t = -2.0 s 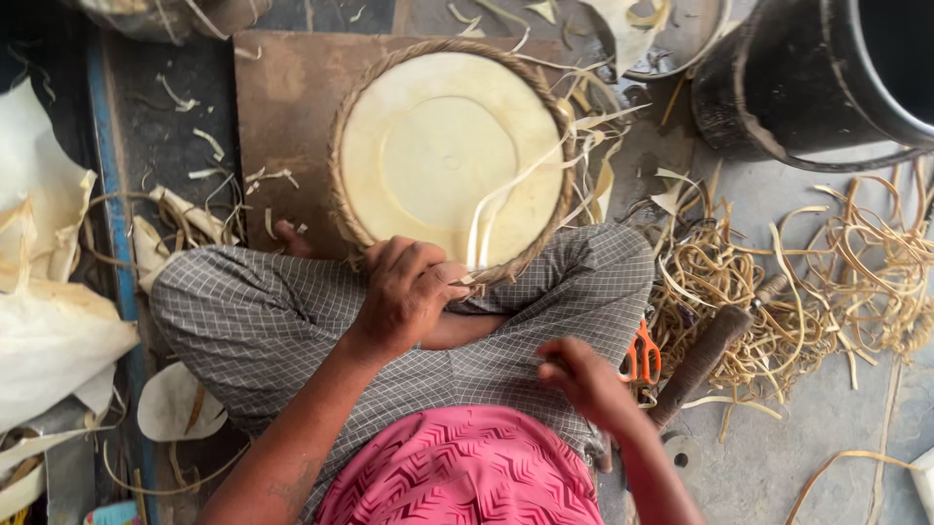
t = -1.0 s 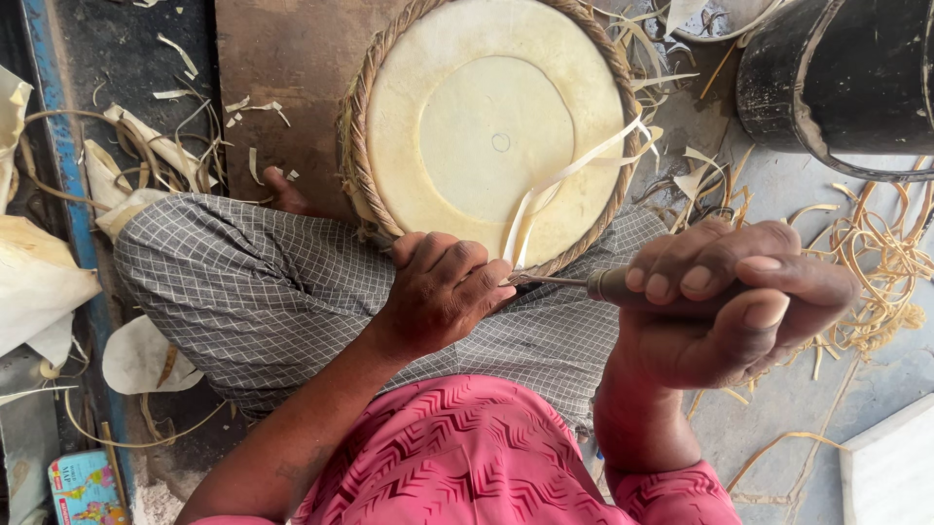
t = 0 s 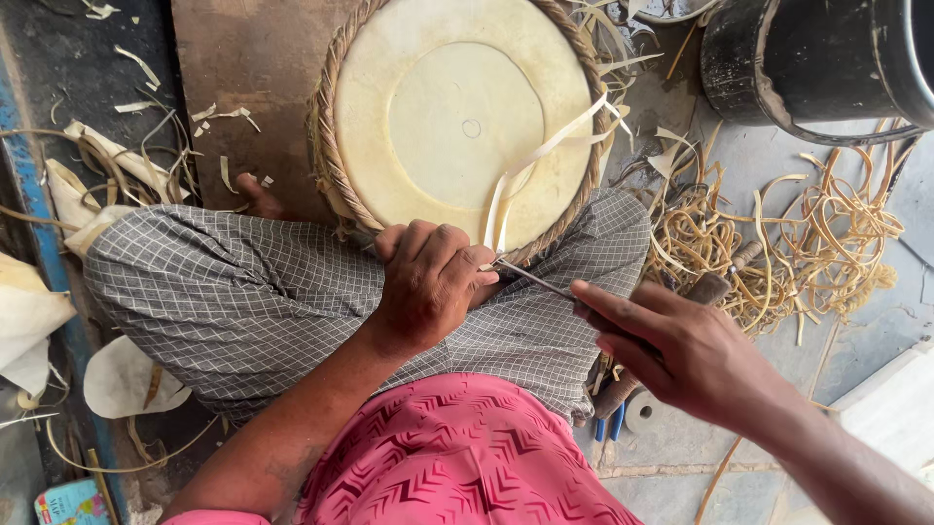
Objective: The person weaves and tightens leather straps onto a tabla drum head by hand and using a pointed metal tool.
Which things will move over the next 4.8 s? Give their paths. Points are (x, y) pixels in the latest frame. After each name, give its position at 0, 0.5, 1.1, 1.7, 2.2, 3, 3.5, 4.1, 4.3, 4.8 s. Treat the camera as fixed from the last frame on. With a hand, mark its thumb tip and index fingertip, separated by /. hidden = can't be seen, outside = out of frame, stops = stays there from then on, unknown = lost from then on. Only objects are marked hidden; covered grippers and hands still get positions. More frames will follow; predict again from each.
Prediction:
wooden-handled metal awl: (591, 311) (528, 333) (505, 338) (548, 370) (548, 370) (514, 338) (501, 331) stops
tabla drum with braided rim: (463, 127) (476, 130) (504, 151) (504, 151) (504, 151) (504, 151) (471, 144) (472, 137) stops
pale leather strap: (533, 156) (533, 156) (569, 157) (586, 294) (535, 215) (476, 151) (482, 144) (491, 142) (498, 144) (503, 140)
left hand: (501, 276)/(491, 258) (501, 269)/(496, 256) (566, 160)/(559, 150) (514, 196)/(517, 194) (592, 315)/(581, 301) (472, 239)/(453, 235) (468, 240)/(446, 242) (473, 233)/(452, 239) stops
right hand: (605, 346)/(581, 282) (521, 349)/(523, 298) (506, 368)/(506, 311) (639, 362)/(619, 361) (564, 326)/(564, 314) (530, 337)/(535, 303) (492, 351)/(482, 320) stops

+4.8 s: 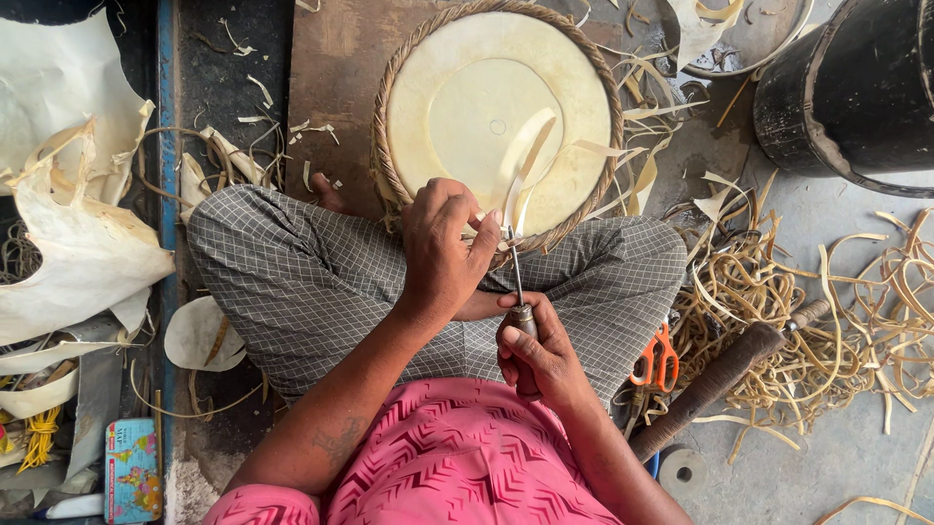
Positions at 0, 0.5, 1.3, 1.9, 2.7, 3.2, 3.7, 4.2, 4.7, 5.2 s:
wooden-handled metal awl: (522, 319) (526, 323) (559, 370) (559, 370) (559, 370) (698, 326) (590, 207) (552, 240) (567, 320) (550, 317)
tabla drum with braided rim: (498, 127) (494, 123) (497, 129) (502, 120) (500, 126) (501, 126) (486, 118) (484, 116) (481, 114) (477, 111)
pale leather strap: (525, 137) (535, 156) (496, 263) (518, 290) (529, 284) (531, 282) (525, 267) (524, 261) (519, 256) (523, 251)
left hand: (495, 218)/(476, 221) (507, 235)/(502, 227) (498, 241)/(479, 231) (493, 242)/(481, 229) (492, 259)/(484, 237) (496, 272)/(491, 239) (504, 259)/(489, 230) (503, 253)/(491, 227) (504, 244)/(491, 223) (507, 239)/(493, 219)
right hand: (509, 329)/(504, 304) (516, 317)/(507, 303) (519, 280)/(516, 274) (601, 291)/(587, 276) (587, 311)/(604, 287) (717, 339)/(725, 307) (684, 195)/(724, 174) (561, 284)/(600, 281) (572, 361)/(573, 302) (542, 352)/(556, 303)

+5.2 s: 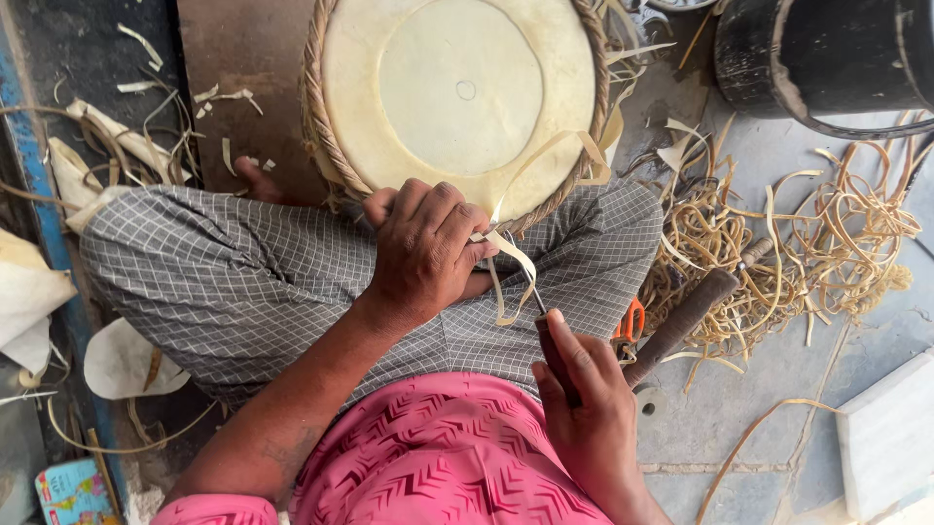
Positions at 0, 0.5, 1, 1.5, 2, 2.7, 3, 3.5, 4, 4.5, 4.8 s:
wooden-handled metal awl: (549, 332) (538, 322) (509, 319) (505, 325) (505, 325) (505, 325) (505, 325) (507, 309) (512, 308) stops
tabla drum with braided rim: (458, 95) (464, 97) (495, 111) stops
pale leather strap: (522, 268) (532, 278) (542, 293) stops
pale leather strap: (562, 139) (562, 139) (562, 139) (532, 212) (571, 96) (532, 94) (504, 54) outside outside outside outside
left hand: (498, 247)/(483, 228) (496, 252)/(482, 231) (509, 218)/(495, 194) (528, 206)/(531, 202) (564, 253)/(545, 243) (580, 299)/(558, 299) (556, 276)/(532, 277) (492, 213)/(463, 226) (489, 210)/(461, 219) (484, 205)/(459, 212) (477, 201)/(455, 206)
right hand: (541, 370)/(557, 320) (532, 349)/(551, 300) (520, 331)/(503, 298) (576, 232)/(552, 248) (627, 301)/(617, 286) (560, 299)/(551, 298) (551, 299)/(540, 303) (512, 327)/(514, 283) (516, 317)/(488, 292) stops

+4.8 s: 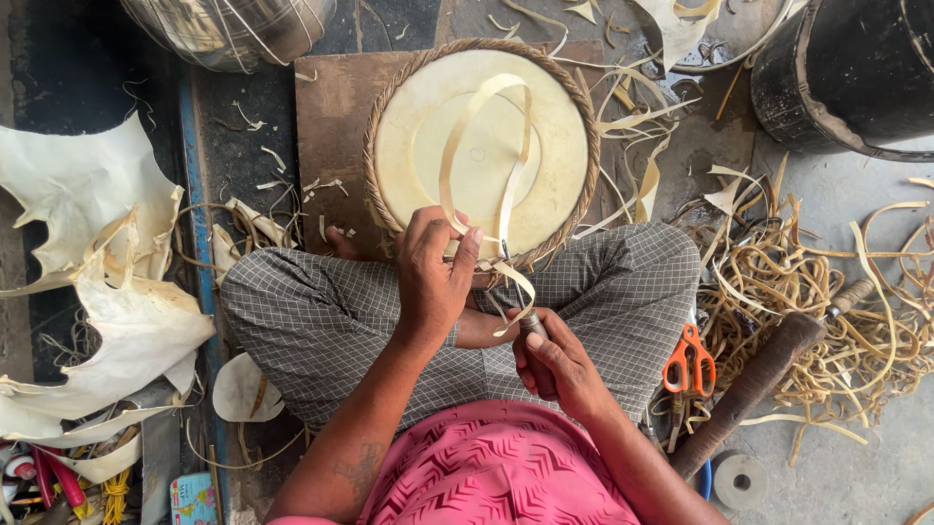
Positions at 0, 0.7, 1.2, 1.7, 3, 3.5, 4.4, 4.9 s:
wooden-handled metal awl: (531, 327) (533, 328) (530, 323) (529, 323) hidden (553, 381) stops
pale leather strap: (525, 289) (525, 289) (525, 289) (525, 289) (525, 289) (521, 296) (507, 275) (505, 280)
pale leather strap: (499, 82) (498, 101) (507, 103) (505, 98) (533, 296) (508, 178) (534, 277) (525, 281)
left hand: (478, 231)/(463, 237) (482, 243)/(464, 245) (492, 252)/(476, 254) (499, 247)/(483, 250) (500, 253)/(489, 245) (500, 253)/(494, 246) (489, 267)/(496, 251) (488, 274)/(488, 252)
right hand: (534, 333)/(511, 317) (535, 330)/(512, 314) (532, 329)/(513, 311) (528, 330)/(512, 311) (661, 437)/(657, 397) (522, 292)/(523, 302) (548, 273)/(543, 295) (532, 281)/(509, 292)

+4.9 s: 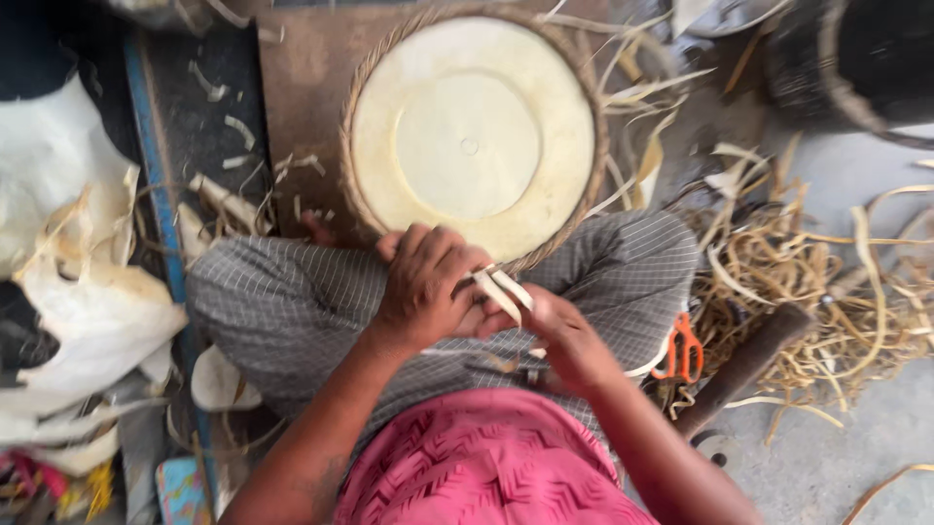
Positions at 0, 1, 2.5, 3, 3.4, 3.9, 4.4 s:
wooden-handled metal awl: (537, 378) (556, 381) (571, 193) (603, 200) (603, 209) (597, 203) (569, 187)
tabla drum with braided rim: (473, 143) (488, 124) (462, 101) (473, 109) (473, 109) (473, 110) (474, 101)
pale leather strap: (499, 299) (610, 122) stops
pale leather strap: (518, 292) (568, 169) stops
left hand: (479, 286)/(480, 265) (522, 175)/(498, 172) (519, 62)/(508, 61) (584, 128)/(543, 69) (593, 140)/(543, 75) (589, 132)/(533, 75) (567, 113)/(515, 68)
right hand: (527, 299)/(502, 307) (585, 399)/(601, 373) (563, 231)/(582, 170) (592, 243)/(619, 181) (597, 247)/(624, 186) (591, 239)/(614, 185) (557, 215)/(586, 172)

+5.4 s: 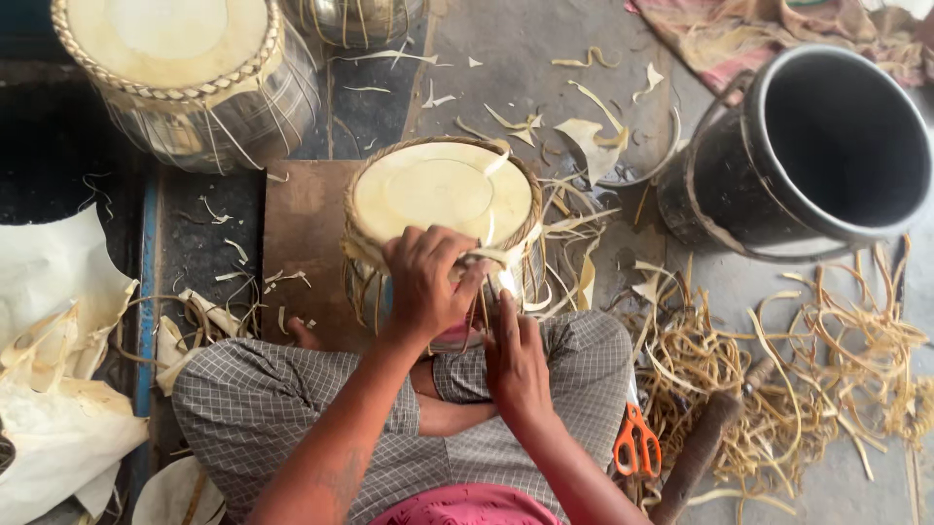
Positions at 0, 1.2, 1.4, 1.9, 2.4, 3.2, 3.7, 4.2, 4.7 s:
wooden-handled metal awl: (493, 314) (487, 388) stops
tabla drum with braided rim: (442, 226) (444, 280) stops
pale leather strap: (493, 257) (465, 388) (538, 220) (470, 362) (406, 363) (398, 309) (419, 315) (422, 327) (415, 315)
left hand: (485, 260)/(471, 244) (471, 309)/(449, 304) (468, 316)/(436, 309) (487, 339)/(483, 323) (482, 337)/(480, 329) (471, 316)/(464, 314) (479, 315)/(472, 313) (485, 322)/(477, 318) (490, 319)/(480, 316)
right hand: (486, 334)/(509, 286) (527, 341)/(530, 343) (591, 295)/(592, 293) (491, 344)/(487, 308) (488, 333)/(501, 282) (538, 346)/(534, 319) (523, 343)/(517, 324) (500, 315)/(504, 298) (506, 320)/(517, 317)

